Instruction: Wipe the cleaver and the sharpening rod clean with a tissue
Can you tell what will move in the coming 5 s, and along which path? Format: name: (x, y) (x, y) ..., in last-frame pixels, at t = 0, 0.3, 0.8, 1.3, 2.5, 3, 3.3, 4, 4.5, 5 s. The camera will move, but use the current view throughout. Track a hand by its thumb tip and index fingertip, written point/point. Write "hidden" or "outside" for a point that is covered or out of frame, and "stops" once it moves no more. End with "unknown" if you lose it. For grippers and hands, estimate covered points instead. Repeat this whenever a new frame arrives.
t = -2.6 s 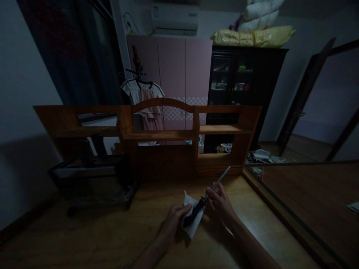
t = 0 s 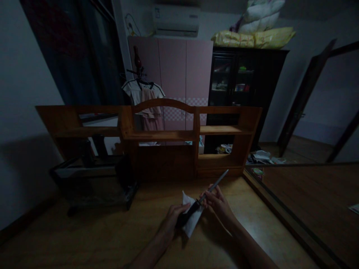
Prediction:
sharpening rod with black handle: (203, 197) (207, 195) (206, 199) (203, 199) (208, 195) (208, 195) (209, 195) (207, 197) (212, 192) (206, 197)
left hand: (189, 204)/(189, 209) (189, 204)/(189, 208) (191, 205)/(192, 211) (191, 205)/(192, 210) (185, 200)/(187, 205) (192, 206)/(194, 213) (193, 207)/(194, 214) (190, 205)/(192, 214) (186, 201)/(191, 203) (191, 203)/(198, 209)
right hand: (209, 192)/(210, 189) (212, 189)/(213, 187) (210, 190)/(211, 189) (208, 191)/(208, 192) (211, 189)/(212, 188) (209, 190)/(210, 190) (211, 189)/(212, 190) (209, 190)/(210, 191) (214, 186)/(216, 187) (209, 191)/(209, 190)

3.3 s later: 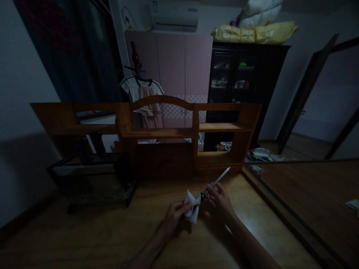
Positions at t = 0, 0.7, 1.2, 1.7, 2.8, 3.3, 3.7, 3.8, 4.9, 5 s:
left hand: (192, 203)/(193, 211) (189, 202)/(191, 210) (185, 197)/(189, 200) (190, 199)/(197, 206) (193, 203)/(197, 211) (194, 204)/(195, 213) (192, 202)/(194, 208) (192, 202)/(194, 208) (189, 201)/(192, 199) (188, 200)/(191, 199)
right hand: (209, 186)/(211, 187) (208, 187)/(209, 188) (213, 183)/(214, 184) (208, 187)/(208, 187) (206, 190)/(207, 190) (209, 186)/(210, 188) (216, 183)/(217, 186) stops

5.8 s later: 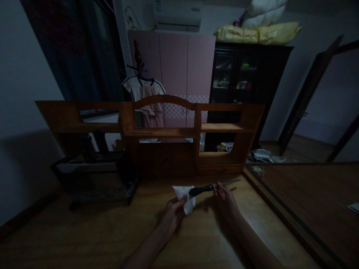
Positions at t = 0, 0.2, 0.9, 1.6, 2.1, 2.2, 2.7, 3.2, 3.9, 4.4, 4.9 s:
sharpening rod with black handle: (213, 188) (213, 187) (209, 192) (202, 197) (203, 198) (205, 196) (207, 194) (205, 193) (206, 197) (206, 197) (208, 194)
white tissue: (186, 198) (185, 198) (187, 200) (189, 202) (194, 208) (194, 209) (193, 207) (192, 206) (190, 204) (184, 212) (182, 210)
left hand: (186, 197)/(190, 195) (184, 195)/(187, 194) (185, 196)/(189, 196) (187, 197)/(192, 199) (195, 204)/(199, 208) (195, 204)/(198, 208) (194, 204)/(197, 209) (193, 201)/(196, 207) (185, 195)/(191, 197) (184, 194)/(192, 202) unknown

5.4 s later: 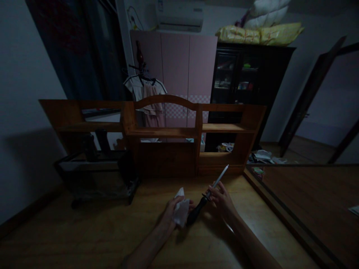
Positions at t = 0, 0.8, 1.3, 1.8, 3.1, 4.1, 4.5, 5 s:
white tissue: (181, 208) (177, 207) (179, 203) (182, 205) (190, 209) (190, 207) stops
left hand: (184, 196)/(189, 200) (179, 195)/(185, 198) (176, 197)/(181, 194) (180, 199)/(183, 198) (190, 202)/(194, 203) (189, 198)/(195, 198) (188, 197)/(193, 197) (190, 198)/(198, 199)

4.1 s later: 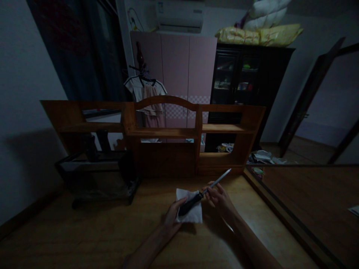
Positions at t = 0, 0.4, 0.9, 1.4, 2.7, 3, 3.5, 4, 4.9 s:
white tissue: (190, 207) (189, 205) (191, 205) (191, 207) (191, 204) (191, 203) (202, 215) (190, 206) (189, 209)
left hand: (189, 197)/(195, 198) (188, 197)/(193, 197) (190, 198)/(197, 199) (191, 202)/(195, 201) (195, 205)/(200, 194) (193, 202)/(200, 194) (196, 228)/(211, 207) (189, 198)/(195, 205) (189, 202)/(190, 203)

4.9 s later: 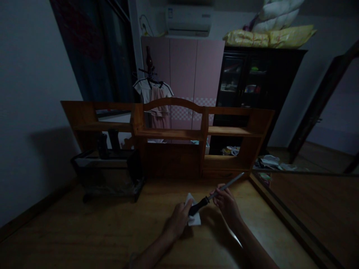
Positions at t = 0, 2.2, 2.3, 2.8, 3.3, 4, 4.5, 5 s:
white tissue: (193, 211) (185, 199) (185, 199) (186, 199) (187, 202) (186, 202) (191, 200) (188, 202)
left hand: (194, 204)/(195, 205) (185, 193)/(189, 194) (184, 193)/(189, 193) (186, 192)/(190, 191) (188, 194)/(192, 194) (184, 193)/(188, 193) (185, 190)/(194, 191) (186, 191)/(193, 192)

